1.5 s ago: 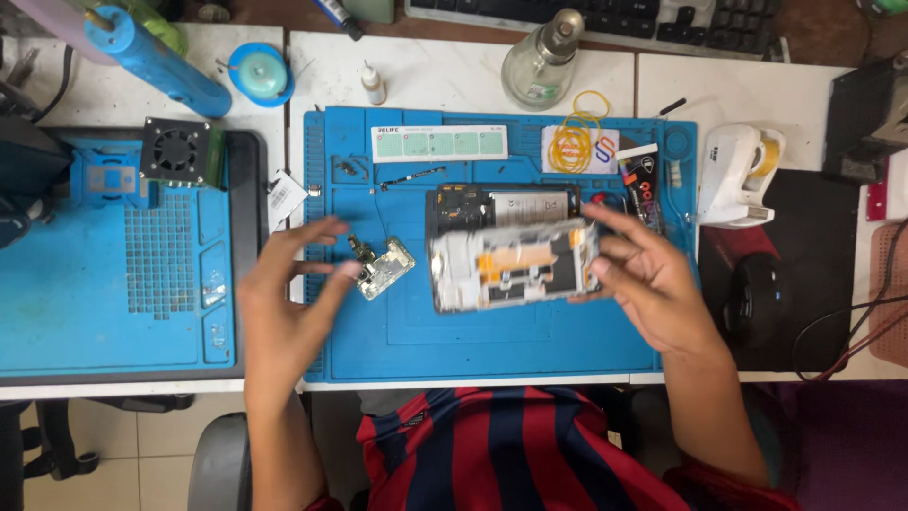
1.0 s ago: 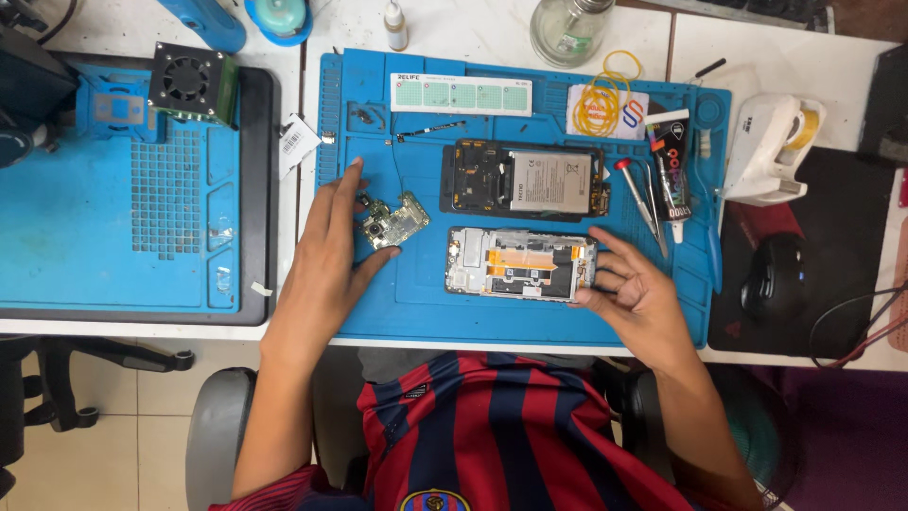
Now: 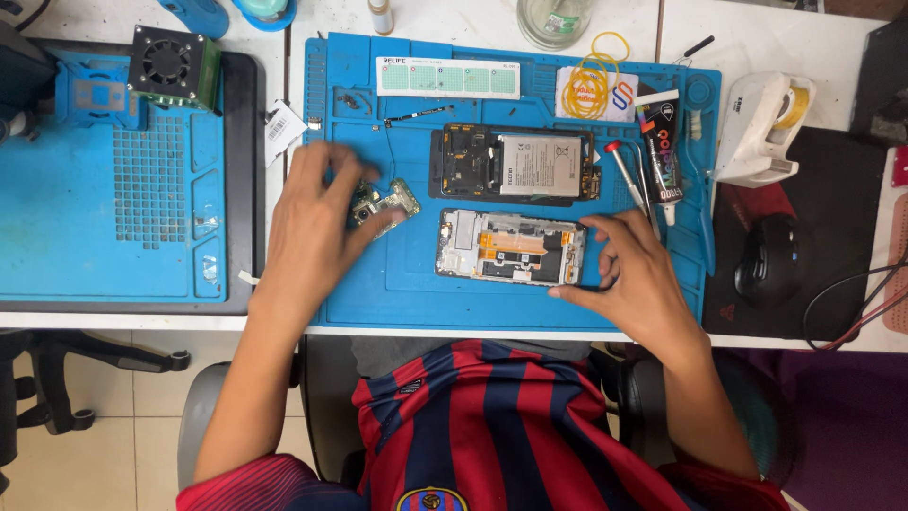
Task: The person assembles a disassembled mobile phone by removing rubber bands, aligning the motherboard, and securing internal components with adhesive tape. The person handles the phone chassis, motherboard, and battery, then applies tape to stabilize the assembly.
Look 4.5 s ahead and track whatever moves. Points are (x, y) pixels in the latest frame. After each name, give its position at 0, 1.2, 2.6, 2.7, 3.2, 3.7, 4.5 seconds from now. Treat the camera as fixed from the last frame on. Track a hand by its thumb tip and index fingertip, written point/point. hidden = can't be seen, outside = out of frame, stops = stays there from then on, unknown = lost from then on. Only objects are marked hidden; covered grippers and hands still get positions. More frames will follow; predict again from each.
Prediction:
phone chassis with orange flex cable: (511, 248) (490, 261) (516, 267) (522, 266) (575, 278) (590, 278) (586, 276)
green phone motherboard: (386, 207) (437, 210) (525, 251) (532, 246) (608, 247) (594, 285) (587, 293)
left hand: (394, 218)/(367, 167) (435, 265)/(366, 172) (455, 304)/(465, 199) (467, 310)/(466, 192) (552, 339)/(551, 225) (584, 356)/(565, 240) (577, 357)/(563, 249)
right hand: (556, 296)/(582, 222) (467, 206)/(460, 174) (541, 257)/(552, 233) (553, 253)/(566, 235) (614, 257)/(624, 239) (592, 294)/(610, 284) (589, 314)/(606, 291)

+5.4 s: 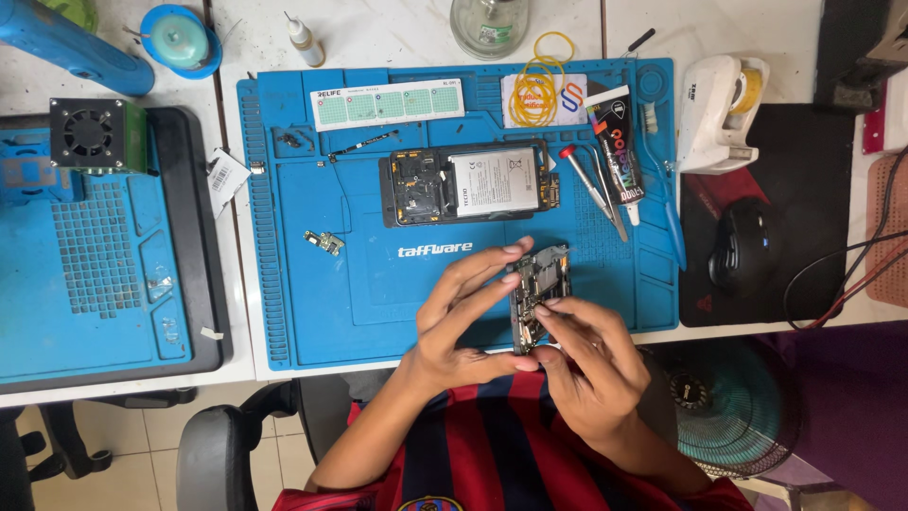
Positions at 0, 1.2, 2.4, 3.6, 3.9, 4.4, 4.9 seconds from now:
phone chassis with orange flex cable: (543, 294) (537, 324) (509, 314) (518, 320) (518, 320) (514, 316) (523, 301)
green phone motherboard: (533, 295) (517, 262) (507, 258) (502, 268) (501, 269) (494, 269) (520, 249)
left hand: (539, 372)/(518, 275) (450, 272)/(496, 244) (464, 268)/(463, 220) (479, 279)/(475, 230) (479, 279)/(473, 229) (482, 281)/(475, 240) (477, 274)/(469, 228)
right hand: (532, 340)/(544, 306) (564, 251)/(555, 211) (542, 302)/(539, 234) (497, 297)/(495, 243) (496, 296)/(495, 238) (499, 292)/(496, 242) (537, 261)/(531, 198)

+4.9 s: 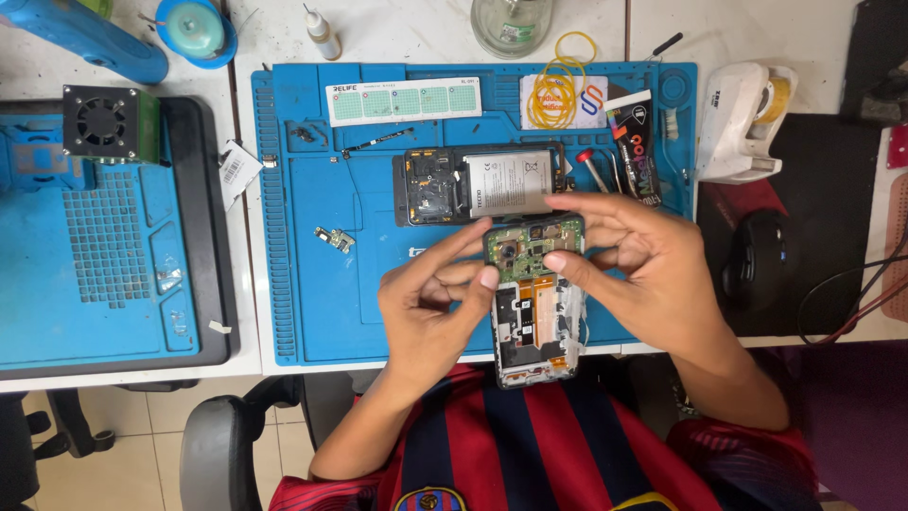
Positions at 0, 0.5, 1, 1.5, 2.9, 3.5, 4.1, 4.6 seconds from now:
phone chassis with orange flex cable: (535, 301) (532, 301) (529, 301) (528, 306) (484, 222) (493, 270) (489, 267) (477, 262)
green phone motherboard: (533, 248) (531, 251) (530, 252) (531, 250) (451, 175) (447, 253) (424, 271) (409, 262)
left hand: (489, 273)/(482, 225) (490, 274)/(485, 254) (488, 267)/(489, 249) (467, 260)/(480, 235) (432, 224)/(423, 203) (501, 343)/(479, 205) (507, 341)/(445, 212) (497, 332)/(422, 195)
right hand: (551, 262)/(547, 198) (546, 257)/(539, 221) (547, 258)/(546, 237) (544, 252)/(545, 230) (528, 246)/(548, 198) (566, 239)/(579, 231) (528, 283)/(544, 281) (511, 334)/(523, 320)

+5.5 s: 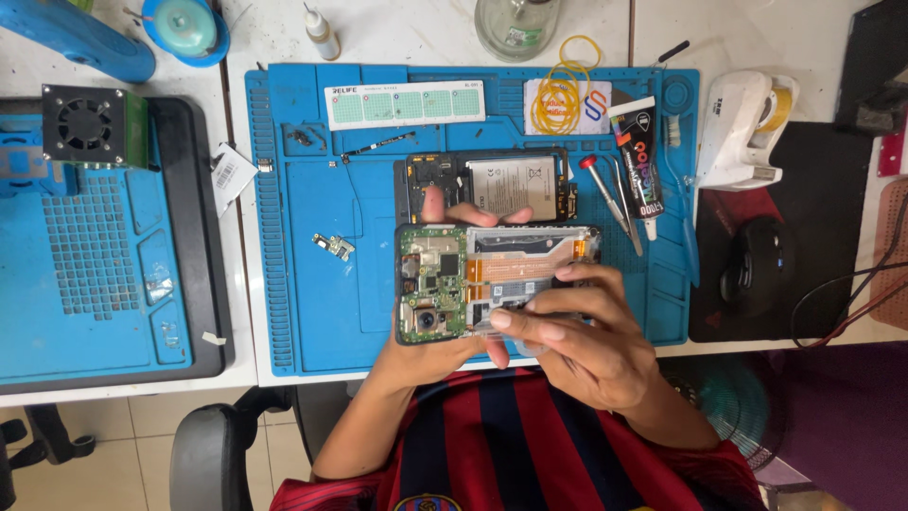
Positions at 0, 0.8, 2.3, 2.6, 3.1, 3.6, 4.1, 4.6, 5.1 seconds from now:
phone chassis with orange flex cable: (497, 281) (475, 240) (472, 215) (463, 224) (471, 223) (470, 235) (409, 264) (357, 251) (383, 246)
green phone motherboard: (431, 282) (400, 240) (408, 193) (401, 202) (420, 191) (427, 203) (356, 224) (295, 217) (324, 209)
left hand: (510, 362)/(436, 193) (476, 273)/(433, 204) (455, 240)/(431, 210) (449, 244)/(418, 204) (459, 254)/(416, 183) (458, 256)/(418, 189) (380, 279)/(345, 213) (328, 275)/(281, 209) (358, 267)/(316, 204)
right hand: (511, 333)/(510, 316) (517, 288)/(525, 275) (491, 263)/(525, 179) (501, 282)/(508, 192) (532, 227)/(541, 199) (523, 224)/(529, 213) (507, 220)/(509, 210) (523, 220)/(507, 183) (547, 223)/(525, 186)

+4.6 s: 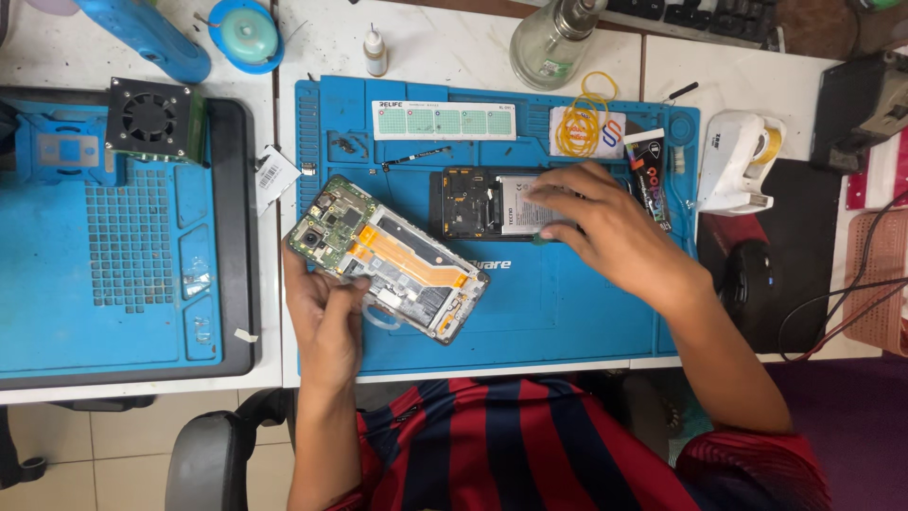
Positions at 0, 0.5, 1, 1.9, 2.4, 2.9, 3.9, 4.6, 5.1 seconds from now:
phone chassis with orange flex cable: (387, 260) (414, 255) (473, 250) (500, 230) (492, 223) (488, 221) (502, 222) (515, 220) (518, 214)
green phone motherboard: (331, 224) (360, 218) (423, 215) (452, 216) (443, 207) (439, 205) (451, 197) (457, 187) (468, 178)
silver phone battery: (535, 204) (539, 203) (576, 182) (535, 241) (523, 231) (520, 232) (528, 231) (536, 228) (538, 230)
left hand: (358, 282)/(318, 216) (389, 274)/(352, 213) (456, 273)/(413, 207) (505, 270)/(440, 201) (497, 264)/(432, 193) (488, 262)/(423, 190) (507, 286)/(454, 196) (527, 283)/(479, 206) (526, 293)/(490, 195)
right hand: (543, 236)/(530, 202) (564, 241)/(545, 206) (615, 209)/(628, 190) (565, 284)/(571, 265) (545, 271)/(549, 255) (534, 284)/(545, 262) (556, 282)/(551, 237) (565, 268)/(562, 231) (562, 270)/(591, 237)

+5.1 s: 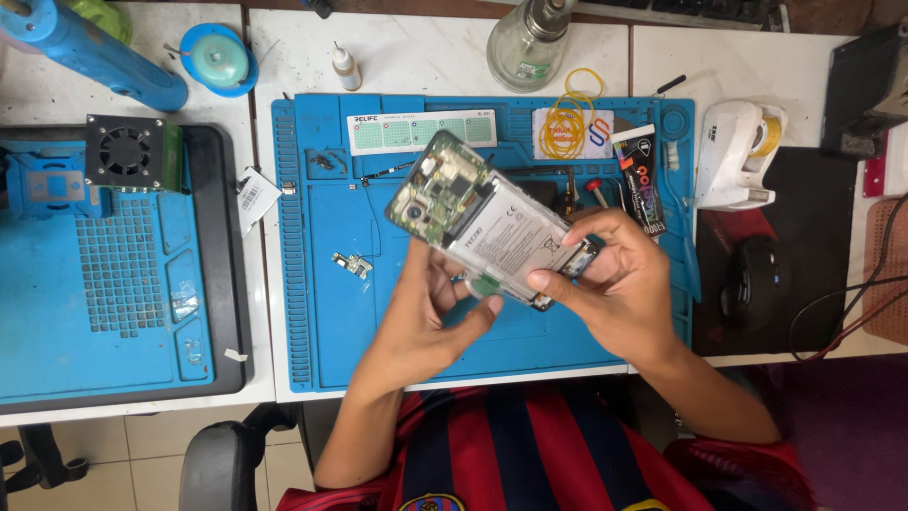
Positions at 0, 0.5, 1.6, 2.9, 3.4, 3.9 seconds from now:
phone chassis with orange flex cable: (491, 221) (471, 208) (470, 198) (495, 224) (489, 231) (503, 244)
green phone motherboard: (438, 187) (428, 164) (428, 143) (487, 178) (486, 189) (505, 202)
silver phone battery: (512, 237) (491, 227) (486, 217) (500, 254) (496, 260) (502, 273)
left hand: (501, 301)/(460, 204) (499, 271)/(460, 205) (501, 285)/(416, 188) (497, 270)/(474, 232) (485, 252)/(472, 247) (488, 249)/(483, 245)
right hand: (540, 276)/(567, 242) (552, 248)/(549, 218) (556, 246)/(549, 219) (537, 240)/(549, 215) (533, 243)/(541, 223) (525, 247)/(524, 236)

